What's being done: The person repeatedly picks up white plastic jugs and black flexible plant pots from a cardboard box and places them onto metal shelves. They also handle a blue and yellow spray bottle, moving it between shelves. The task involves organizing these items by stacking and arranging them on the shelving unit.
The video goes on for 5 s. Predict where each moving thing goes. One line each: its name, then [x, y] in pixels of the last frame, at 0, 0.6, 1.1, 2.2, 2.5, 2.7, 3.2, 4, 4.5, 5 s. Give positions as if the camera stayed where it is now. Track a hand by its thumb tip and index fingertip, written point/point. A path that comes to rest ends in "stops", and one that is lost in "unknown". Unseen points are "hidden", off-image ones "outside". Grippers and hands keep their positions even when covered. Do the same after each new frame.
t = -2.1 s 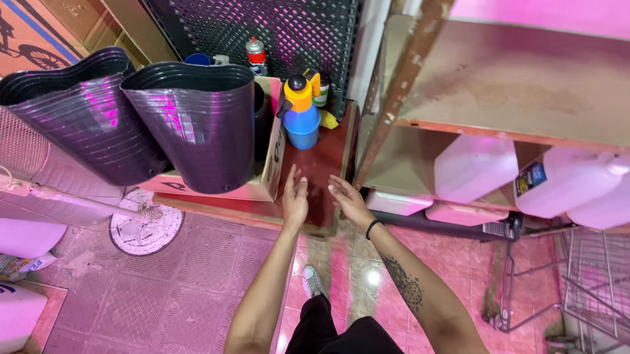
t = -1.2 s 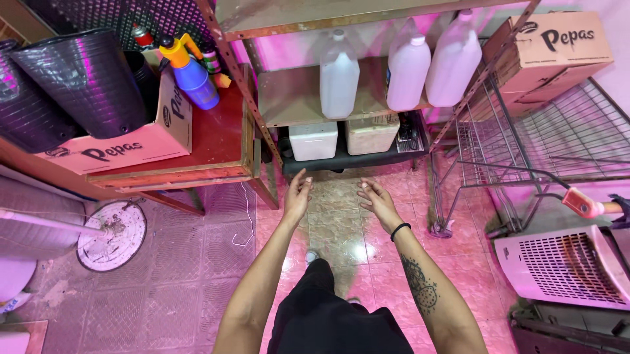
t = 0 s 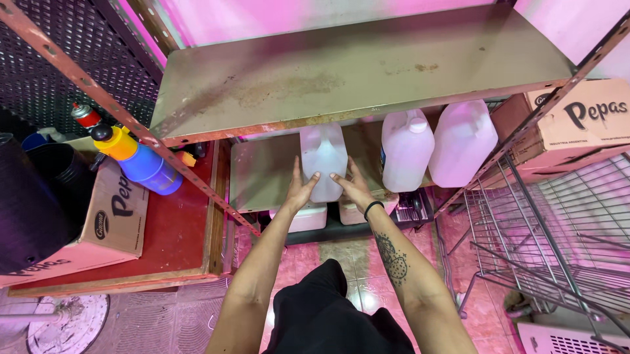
white plastic jug: [324, 161] [318, 179] [273, 249] [159, 186] [167, 159] [169, 150] [168, 142] [179, 153] stops
left hand: [320, 172]/[297, 154] [312, 196]/[294, 178] [269, 271]/[250, 246] [162, 210]/[153, 196] [172, 185]/[162, 172] [173, 176]/[164, 164] [171, 171]/[159, 157] [218, 286]/[214, 267] [323, 275]/[319, 256] [376, 199]/[365, 186]
right hand: [327, 173]/[345, 154] [329, 201]/[345, 181] [291, 275]/[310, 242] [179, 211]/[203, 195] [178, 189]/[207, 171] [177, 182]/[208, 163] [175, 176]/[209, 156] [309, 292]/[313, 276] [405, 299]/[402, 281] [434, 210]/[435, 199]

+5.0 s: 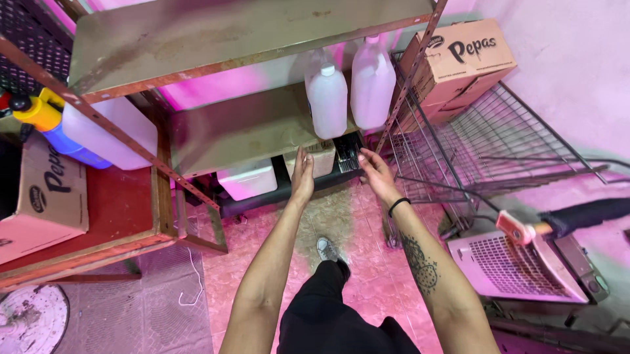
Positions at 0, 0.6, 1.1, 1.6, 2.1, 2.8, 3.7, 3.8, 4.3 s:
white plastic jug with dark label: [327, 98] [323, 105] [320, 108] [309, 159] [216, 211] [103, 220] [88, 173] [91, 174] [97, 186]
left hand: [310, 154]/[300, 145] [318, 109]/[300, 104] [314, 116]/[298, 109] [303, 176]/[285, 160] [210, 241]/[187, 224] [89, 248]/[72, 237] [75, 194]/[69, 194] [78, 197]/[72, 198] [84, 244]/[77, 234]
right hand: [359, 155]/[361, 147] [336, 108]/[347, 100] [331, 110]/[341, 103] [323, 175]/[335, 156] [231, 235]/[246, 204] [106, 236]/[132, 209] [58, 188]/[98, 174] [67, 191]/[104, 177] [162, 222]/[170, 207]

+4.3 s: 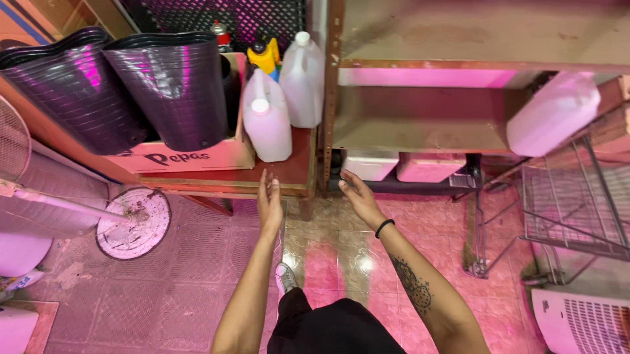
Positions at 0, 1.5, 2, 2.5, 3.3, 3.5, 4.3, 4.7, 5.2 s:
white plastic jug: [552, 115] [552, 115] [539, 117] [550, 117] [502, 182] [469, 187] [322, 164] [313, 149] [312, 146]
left hand: [275, 179]/[264, 168] [526, 152]/[507, 141] [540, 120]/[514, 109] [543, 122]/[520, 112] [486, 209]/[465, 182] [453, 218]/[433, 192] [307, 187]/[295, 170] [294, 169]/[286, 152] [292, 171]/[283, 153]
right hand: [339, 182]/[341, 169] [569, 162]/[565, 157] [554, 126]/[558, 124] [569, 127]/[572, 122] [521, 213]/[525, 194] [492, 219]/[493, 197] [335, 186]/[345, 170] [319, 171]/[335, 156] [320, 173]/[335, 157]

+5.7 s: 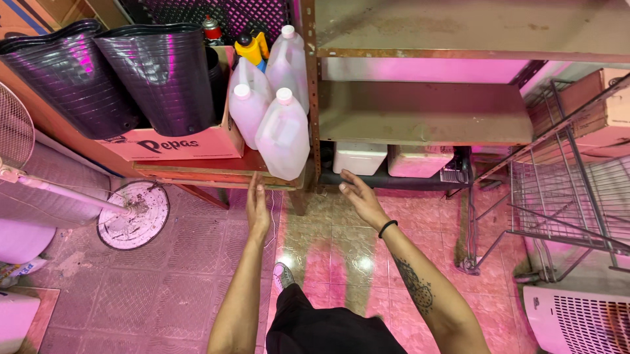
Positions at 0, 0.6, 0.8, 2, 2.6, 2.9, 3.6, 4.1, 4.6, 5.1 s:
left hand: [259, 186]/[254, 171] [318, 251]/[311, 226] [334, 263]/[328, 236] outside/[403, 344] outside outside outside outside [355, 321]/[337, 296] [271, 208]/[260, 194]
right hand: [340, 187]/[342, 168] [449, 239]/[442, 218] [470, 257]/[462, 234] outside/[581, 351] outside outside outside outside/[532, 327] [450, 282]/[440, 255] [340, 189]/[335, 175]

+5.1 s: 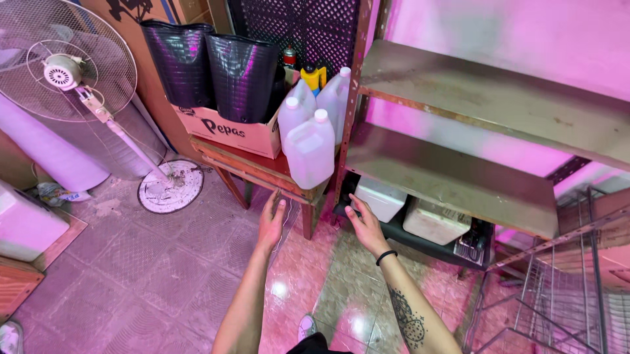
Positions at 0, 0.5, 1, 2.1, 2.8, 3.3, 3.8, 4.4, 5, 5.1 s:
white plastic jug: [309, 150] [309, 150] [310, 158] [386, 200] [380, 151] [376, 142] stops
left hand: [283, 201]/[278, 188] [279, 148]/[282, 142] [287, 161]/[284, 153] [367, 208]/[360, 193] [368, 151]/[362, 144] [367, 139]/[360, 133] [327, 184]/[322, 177] [278, 184]/[275, 178] [277, 133]/[273, 127] [279, 132]/[274, 126]
right hand: [347, 206]/[348, 194] [316, 175]/[329, 165] [311, 173]/[327, 163] [398, 216]/[406, 207] [391, 158]/[398, 155] [391, 146]/[398, 144] [367, 190]/[369, 184] [328, 192]/[328, 184] [307, 136]/[316, 134] [306, 131]/[317, 129]

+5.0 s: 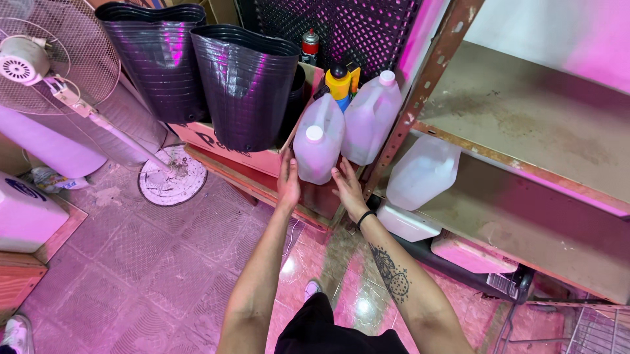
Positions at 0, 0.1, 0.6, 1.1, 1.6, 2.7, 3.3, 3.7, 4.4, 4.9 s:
white plastic jug with dark label: [319, 141] [319, 140] [317, 153] [353, 241] [438, 294] [491, 207] [487, 196] stops
left hand: [292, 158]/[287, 145] [294, 155]/[289, 143] [297, 166]/[290, 152] [336, 261]/[325, 236] [413, 304]/[404, 276] [471, 209]/[462, 191] [461, 203]/[451, 188] [399, 248]/[398, 234] [331, 217]/[333, 205] [333, 138]/[331, 126]
right hand: [332, 167]/[343, 157] [330, 160]/[344, 151] [331, 164]/[343, 154] [380, 262]/[384, 242] [464, 332]/[468, 309] [511, 224]/[511, 219] [502, 224]/[504, 220] [463, 280]/[459, 263] [389, 247]/[388, 229] [361, 154]/[376, 149]

